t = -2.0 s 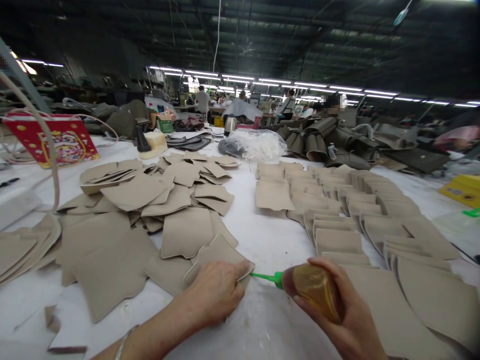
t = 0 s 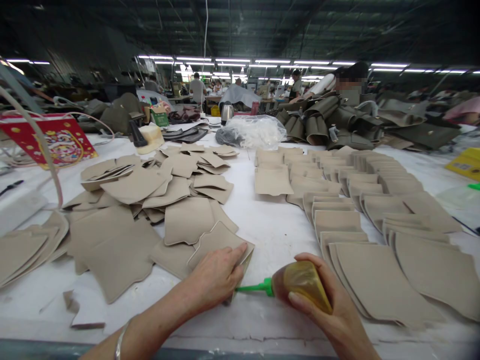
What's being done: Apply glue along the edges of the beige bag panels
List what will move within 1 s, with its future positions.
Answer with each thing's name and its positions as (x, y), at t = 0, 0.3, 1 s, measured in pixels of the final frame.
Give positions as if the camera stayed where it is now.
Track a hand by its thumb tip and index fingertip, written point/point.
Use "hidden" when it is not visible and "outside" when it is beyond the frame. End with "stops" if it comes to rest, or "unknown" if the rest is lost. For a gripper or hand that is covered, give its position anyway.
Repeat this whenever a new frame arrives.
glue squeeze bottle with green nozzle: (298, 285) (297, 282) (305, 266)
right hand: (293, 284)/(300, 258) (291, 289)/(300, 263) (298, 277)/(308, 251)

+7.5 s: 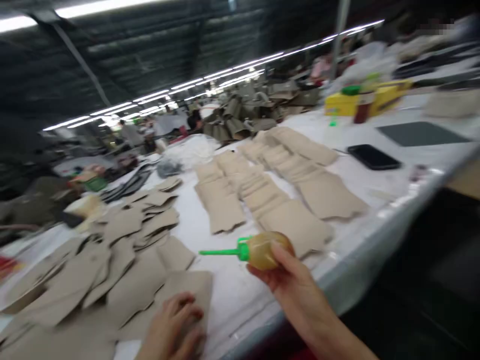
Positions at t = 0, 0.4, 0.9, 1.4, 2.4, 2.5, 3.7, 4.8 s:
glue squeeze bottle with green nozzle: (266, 250) (235, 246) (247, 252) (234, 257) (222, 256) (221, 256) (222, 275) (223, 287)
beige bag panel: (180, 305) (178, 309) (171, 301) (166, 299) (165, 297) (165, 296) (167, 300) (167, 302)
left hand: (202, 325)/(204, 302) (164, 358)/(186, 335) (183, 328)/(191, 305) (175, 305)/(193, 282) (182, 294)/(198, 277) (182, 295)/(198, 276) (183, 296)/(195, 273) (184, 299)/(193, 275)
right hand: (269, 245)/(264, 239) (233, 241)/(237, 231) (240, 253)/(246, 228) (226, 262)/(237, 235) (213, 263)/(223, 238) (214, 263)/(223, 238) (214, 284)/(223, 255) (217, 298)/(224, 265)

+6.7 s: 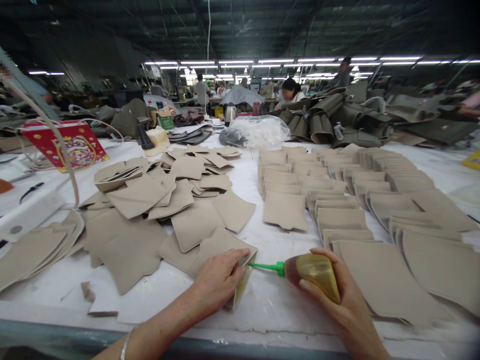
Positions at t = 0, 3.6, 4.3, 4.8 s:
glue squeeze bottle with green nozzle: (309, 273) (417, 284) (343, 272) (324, 269)
beige bag panel: (223, 258) (288, 213) stops
beige bag panel: hidden (217, 264) (206, 266) (209, 248)
left hand: (242, 266)/(252, 252) (220, 284)/(221, 277) (205, 308)/(221, 273) (205, 271)/(215, 271)
right hand: (303, 275)/(313, 253) (444, 281)/(415, 267) (352, 267)/(341, 255) unknown

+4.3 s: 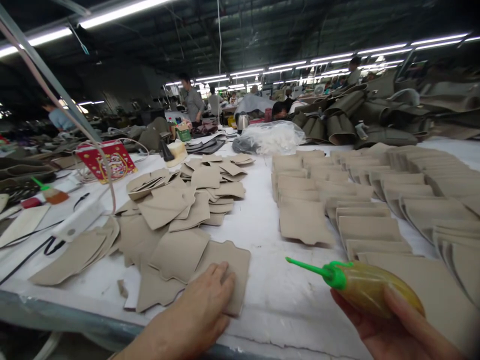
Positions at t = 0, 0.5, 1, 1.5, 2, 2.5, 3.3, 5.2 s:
glue squeeze bottle with green nozzle: (369, 289) (345, 284) (323, 279) (301, 275) (304, 275) (310, 274) (297, 308) (303, 309)
beige bag panel: (223, 273) (225, 255) (229, 265) stops
left hand: (222, 314)/(237, 281) (222, 278)/(231, 279) (247, 261)/(256, 268) (246, 263)/(257, 268) (245, 265)/(250, 272) (247, 264)/(257, 265) (248, 263)/(258, 254) (247, 264)/(255, 253)

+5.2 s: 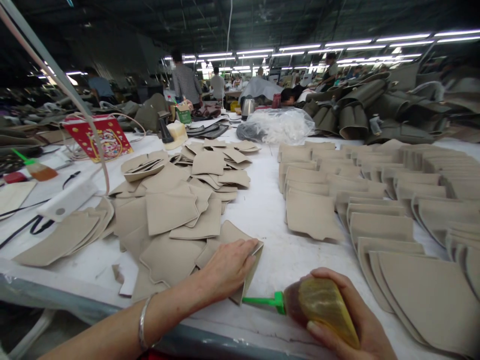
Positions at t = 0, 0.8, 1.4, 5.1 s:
glue squeeze bottle with green nozzle: (317, 308) (319, 286) (324, 271) (403, 308)
beige bag panel: (233, 256) (232, 255) (231, 255) (330, 230)
left hand: (252, 256)/(261, 244) (251, 256)/(262, 245) (253, 255)/(262, 247) (254, 288)/(261, 269)
right hand: (310, 306)/(317, 276) (312, 290)/(320, 260) (318, 277)/(328, 253) (397, 306)/(398, 274)

